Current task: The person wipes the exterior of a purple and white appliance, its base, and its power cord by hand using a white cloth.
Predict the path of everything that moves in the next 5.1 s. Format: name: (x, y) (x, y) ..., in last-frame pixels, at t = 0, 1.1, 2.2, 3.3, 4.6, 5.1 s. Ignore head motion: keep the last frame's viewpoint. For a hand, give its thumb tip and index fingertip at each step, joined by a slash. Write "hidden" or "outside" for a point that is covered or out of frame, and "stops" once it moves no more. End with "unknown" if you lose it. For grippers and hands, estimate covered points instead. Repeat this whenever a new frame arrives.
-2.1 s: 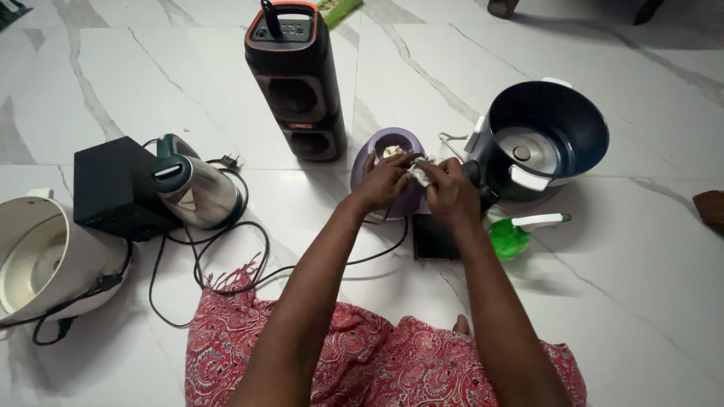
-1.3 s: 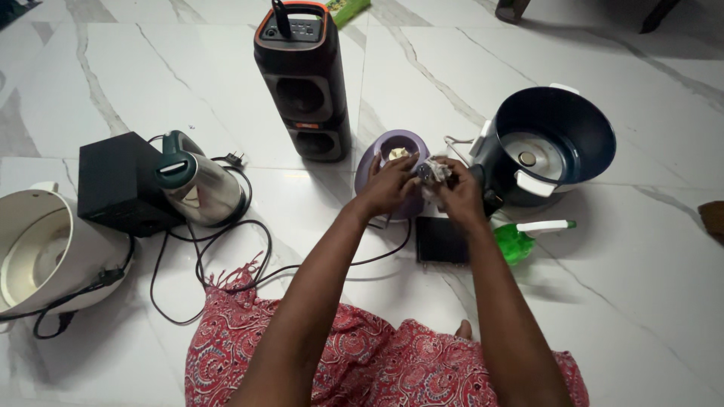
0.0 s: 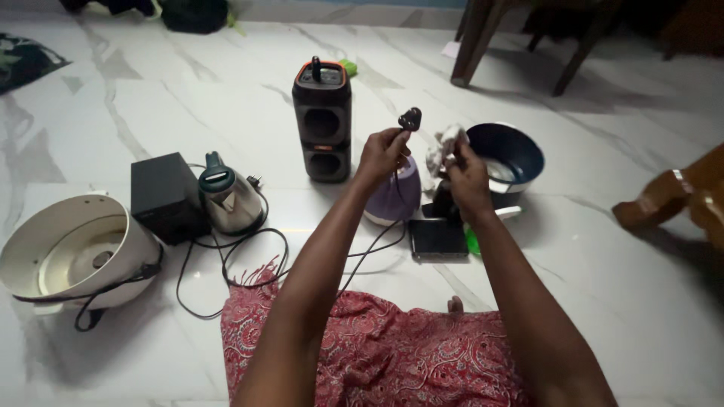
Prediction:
white cloth: (443, 149) (478, 86) (395, 202) (380, 192) (365, 195) (358, 182)
black power cord with plug: (409, 120) (392, 48) (382, 210) (376, 205) (351, 183) (345, 175)
left hand: (409, 134)/(412, 140) (393, 65)/(399, 73) (377, 219)/(386, 230) (375, 213)/(383, 215) (357, 188)/(363, 194) (347, 180)/(347, 179)
right hand: (446, 162)/(447, 139) (484, 83)/(478, 67) (410, 216)/(410, 205) (391, 208)/(385, 194) (371, 208)/(366, 195) (360, 188)/(357, 175)

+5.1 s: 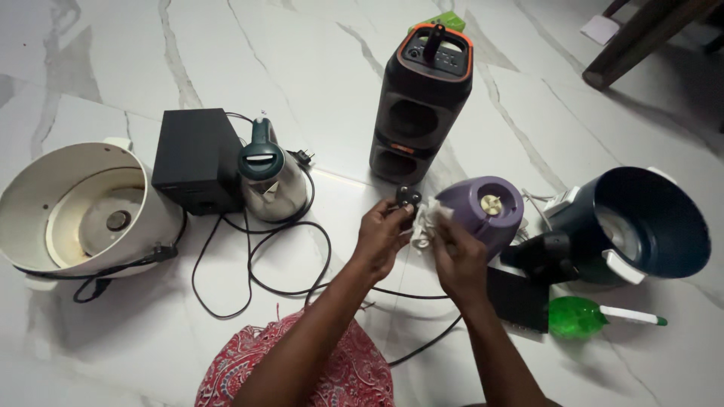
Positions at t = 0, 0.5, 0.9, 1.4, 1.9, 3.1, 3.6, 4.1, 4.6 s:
white cloth: (428, 223) (425, 205) (425, 207) (454, 236) (448, 237) (452, 242) (455, 240) (447, 240) (454, 267)
black power cord with plug: (407, 200) (407, 197) (413, 201) (437, 228) (438, 239) (441, 248) (441, 248) (436, 245) (440, 258)
left hand: (410, 209)/(408, 204) (397, 195)/(397, 190) (406, 204)/(414, 184) (432, 231)/(435, 217) (432, 240)/(437, 225) (440, 262)/(445, 232) (442, 259)/(448, 239) (441, 255)/(443, 232) (439, 264)/(443, 247)
right hand: (427, 233)/(428, 213) (425, 224)/(428, 210) (430, 224)/(427, 209) (457, 250)/(457, 228) (452, 250)/(451, 232) (458, 262)/(453, 248) (456, 257)/(452, 247) (454, 257)/(452, 242) (460, 276)/(449, 265)

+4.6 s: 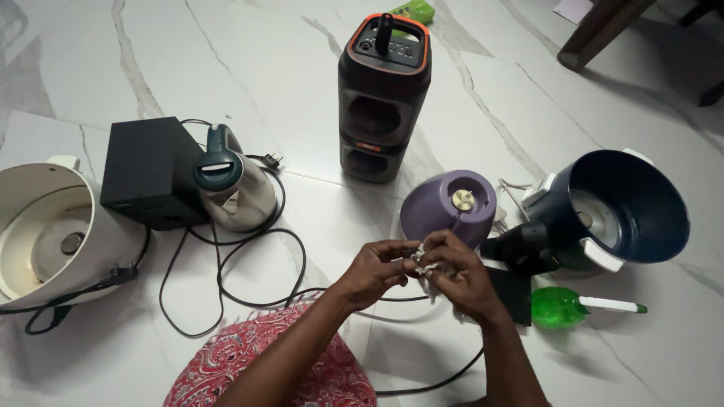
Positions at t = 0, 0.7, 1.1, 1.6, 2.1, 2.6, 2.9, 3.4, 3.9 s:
white cloth: (428, 268) (424, 245) (422, 247) (424, 239) (423, 253) (429, 246) (429, 247) (417, 246) (420, 247)
black power cord with plug: (414, 259) (414, 244) (413, 243) (414, 238) (392, 226) (415, 241) (413, 239) (407, 245) (410, 251)
left hand: (413, 266)/(418, 247) (417, 260)/(422, 231) (410, 252)/(424, 235) (418, 255)/(419, 227) (404, 241)/(396, 211) (416, 257)/(419, 224) (418, 258)/(415, 228) (415, 258)/(410, 230) (417, 261)/(413, 235)
right hand: (434, 277)/(422, 267) (435, 251)/(430, 239) (426, 257)/(419, 248) (428, 251)/(426, 244) (422, 256)/(422, 253) (430, 253)/(428, 232) (430, 250)/(431, 237) (430, 266)/(421, 244) (427, 259)/(426, 246)

